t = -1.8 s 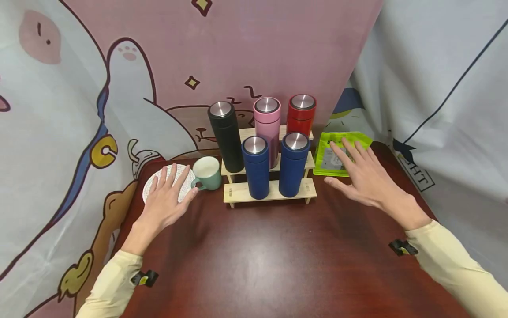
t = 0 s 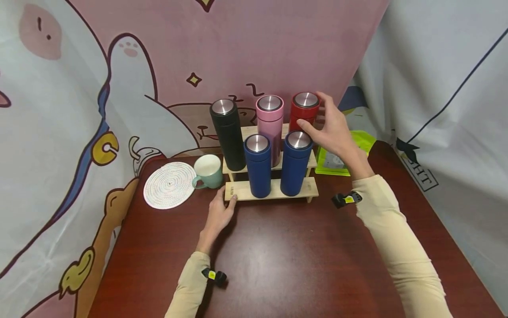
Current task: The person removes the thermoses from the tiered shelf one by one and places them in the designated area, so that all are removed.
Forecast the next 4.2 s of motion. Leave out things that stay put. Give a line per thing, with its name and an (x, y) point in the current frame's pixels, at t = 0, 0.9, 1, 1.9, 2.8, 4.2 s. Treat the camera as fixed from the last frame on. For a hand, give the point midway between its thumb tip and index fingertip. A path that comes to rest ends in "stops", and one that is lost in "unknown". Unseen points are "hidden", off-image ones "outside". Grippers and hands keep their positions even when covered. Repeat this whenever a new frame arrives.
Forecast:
red thermos: (302, 120) (311, 123) (316, 124) (357, 131) (398, 151) (407, 172)
right hand: (312, 106) (323, 107) (327, 105) (379, 107) (422, 130) (434, 155)

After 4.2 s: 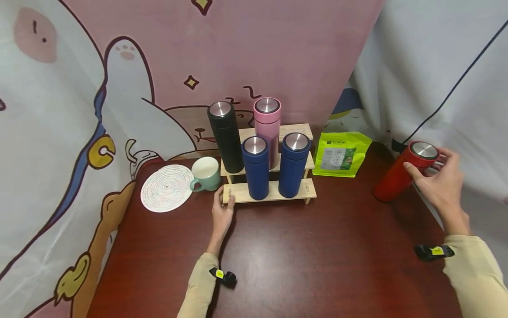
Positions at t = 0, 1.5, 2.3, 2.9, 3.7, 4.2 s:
red thermos: (403, 172) (415, 179) stops
pink thermos: (268, 129) (268, 129) (268, 129) (268, 129) (269, 131) (283, 128)
right hand: (429, 156) (390, 92) (316, 71) (275, 91) (273, 111) (293, 107)

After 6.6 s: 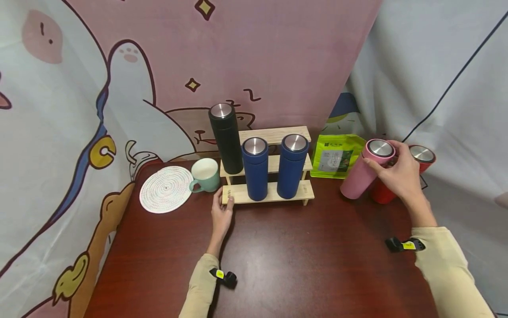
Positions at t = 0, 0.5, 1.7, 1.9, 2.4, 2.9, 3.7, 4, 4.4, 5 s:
right hand: (384, 152) (386, 156) (360, 106) (349, 98) (315, 88) (279, 92) (233, 105) (224, 109) (224, 112) (234, 107)

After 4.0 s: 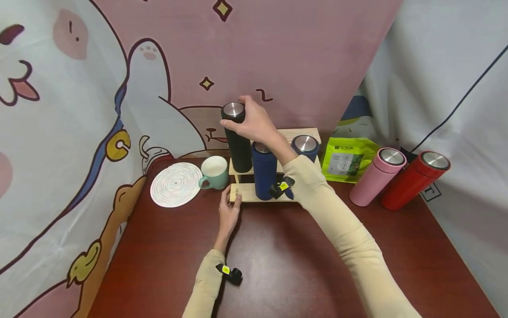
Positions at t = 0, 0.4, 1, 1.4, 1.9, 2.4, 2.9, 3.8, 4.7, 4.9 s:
black thermos: (237, 140) (238, 139) (244, 134) (257, 129) (274, 129) (291, 128) (309, 125) (348, 130) (347, 166) (341, 172)
right hand: (236, 109) (237, 112) (247, 107) (260, 103) (279, 102) (300, 100) (318, 100) (362, 99) (361, 142) (355, 149)

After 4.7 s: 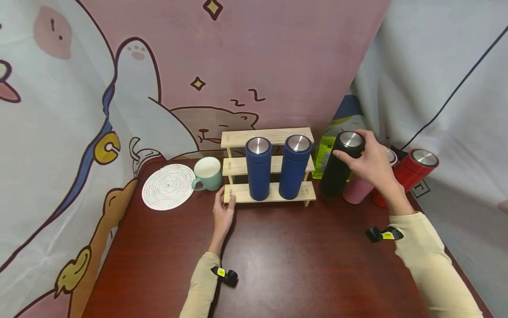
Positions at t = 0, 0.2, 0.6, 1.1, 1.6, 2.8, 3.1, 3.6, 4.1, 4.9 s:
black thermos: (341, 165) (334, 171) (332, 176) stops
blue thermos: (294, 167) (294, 167) (294, 167) (294, 167) (294, 167) (319, 174) (330, 181) (349, 194) (377, 202) (414, 207)
right hand: (353, 141) (348, 148) (347, 156) (343, 146) (307, 144) (329, 159) (341, 166) (364, 177) (399, 188) (443, 191)

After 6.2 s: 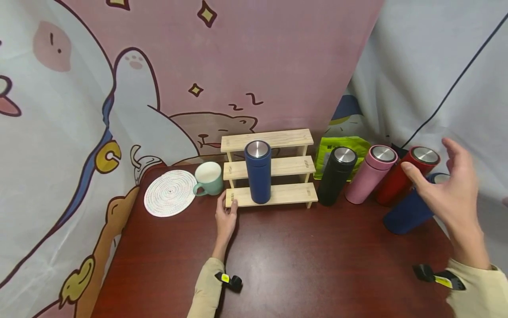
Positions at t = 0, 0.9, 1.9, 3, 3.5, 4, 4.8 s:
blue thermos: (259, 172) (259, 172) (259, 172) (267, 174) (291, 175) (319, 185) (363, 199)
right hand: (432, 151) (331, 131) (264, 148) (273, 156) (300, 158) (332, 166) (382, 181)

